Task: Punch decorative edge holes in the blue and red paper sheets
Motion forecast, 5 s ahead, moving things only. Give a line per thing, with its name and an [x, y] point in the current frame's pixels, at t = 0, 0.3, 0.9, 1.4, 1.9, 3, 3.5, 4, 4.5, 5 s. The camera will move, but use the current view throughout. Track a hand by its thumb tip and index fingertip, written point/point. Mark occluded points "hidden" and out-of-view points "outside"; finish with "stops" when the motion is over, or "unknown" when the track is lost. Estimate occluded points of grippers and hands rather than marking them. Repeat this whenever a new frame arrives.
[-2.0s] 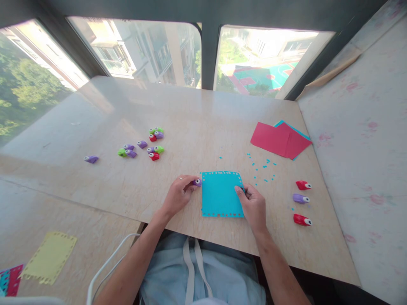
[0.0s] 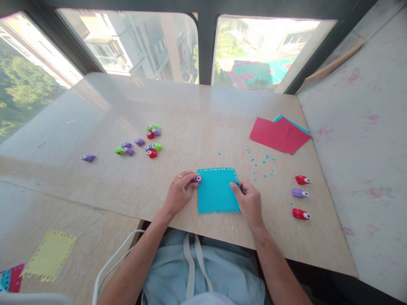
left hand: [197, 182]/[201, 178] [199, 182]/[200, 176] [190, 176]/[190, 180] [198, 177]/[194, 183] [197, 174]/[190, 186] [201, 170]/[190, 182] [206, 175]/[195, 186] [207, 179]/[192, 184] [209, 180]/[191, 182] [200, 172]/[189, 190]

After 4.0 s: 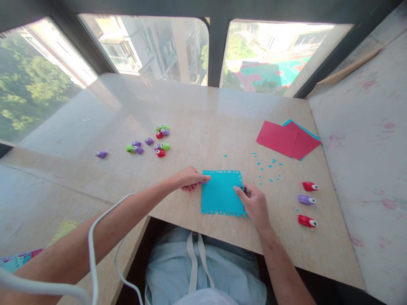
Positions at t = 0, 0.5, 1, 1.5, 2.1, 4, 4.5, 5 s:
blue paper sheet with punched edges: [223, 192] [222, 193] [223, 193] [224, 193] [227, 192] hidden [270, 174] [307, 186]
purple craft punch: [205, 180] [204, 180] [202, 182] [201, 180] [199, 177] hidden [300, 206] [300, 206]
left hand: [212, 180]/[198, 184] [214, 181]/[197, 182] [207, 173]/[195, 189] [203, 187]/[199, 180] [202, 182]/[199, 179] [281, 196]/[280, 196] [247, 238]/[253, 238] [258, 243]/[265, 216]

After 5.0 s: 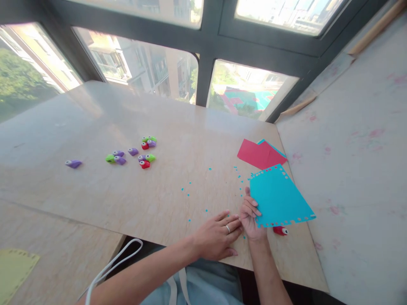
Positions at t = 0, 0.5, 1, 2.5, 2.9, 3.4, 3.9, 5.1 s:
blue paper sheet with punched edges: [279, 197] [267, 199] [269, 199] [253, 189] [257, 177] [277, 233] [245, 172] [228, 180]
left hand: [240, 257]/[246, 228] [230, 206]/[232, 192] [190, 202]/[180, 185] [221, 179]/[224, 171] [223, 176]/[229, 171] [200, 200]/[206, 193] [200, 200]/[206, 197] [141, 170]/[133, 165]
right hand: [251, 200]/[254, 188] [248, 198]/[249, 188] [249, 197]/[249, 189] [242, 186]/[241, 180] [248, 175]/[248, 170] [249, 218]/[245, 214] [241, 171]/[241, 168] [234, 176]/[232, 175]

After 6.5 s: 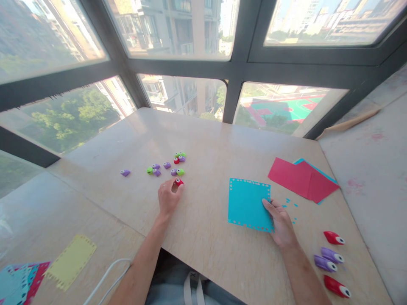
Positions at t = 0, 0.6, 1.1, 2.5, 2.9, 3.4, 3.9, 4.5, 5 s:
blue paper sheet with punched edges: [250, 204] [247, 205] [245, 207] [237, 212] stops
red craft punch: [178, 183] [185, 185] [206, 199] [213, 201] stops
left hand: [180, 185]/[179, 179] [189, 189]/[187, 182] [205, 202]/[209, 197] [213, 202]/[215, 198] [212, 202]/[215, 199] [213, 202]/[215, 199] [168, 185]/[187, 186] [212, 203]/[210, 195] [210, 202]/[213, 198]
right hand: [263, 200]/[260, 198] [260, 201]/[258, 197] [258, 202]/[255, 200] [253, 204]/[251, 212] stops

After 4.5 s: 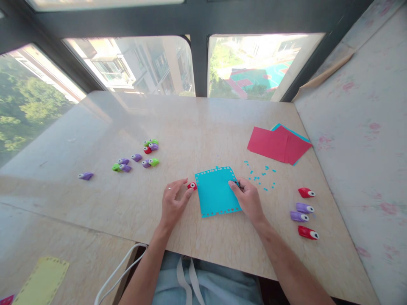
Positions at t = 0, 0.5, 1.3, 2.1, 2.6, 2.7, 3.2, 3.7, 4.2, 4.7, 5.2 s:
left hand: [191, 189]/[188, 181] [189, 188]/[192, 183] [191, 188]/[194, 184] [191, 189]/[195, 184] [191, 191]/[194, 186] [191, 191]/[194, 186] [191, 190]/[194, 185] [192, 189]/[191, 182] [201, 183]/[187, 194] [202, 180]/[191, 194] [204, 184]/[191, 191]

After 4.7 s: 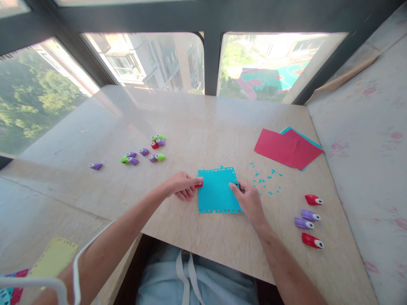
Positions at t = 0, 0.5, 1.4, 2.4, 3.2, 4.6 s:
left hand: [206, 178]/[195, 191] [208, 182]/[194, 188] [205, 182]/[195, 184] [206, 178]/[191, 182] [198, 187]/[204, 181] [202, 181]/[201, 173]

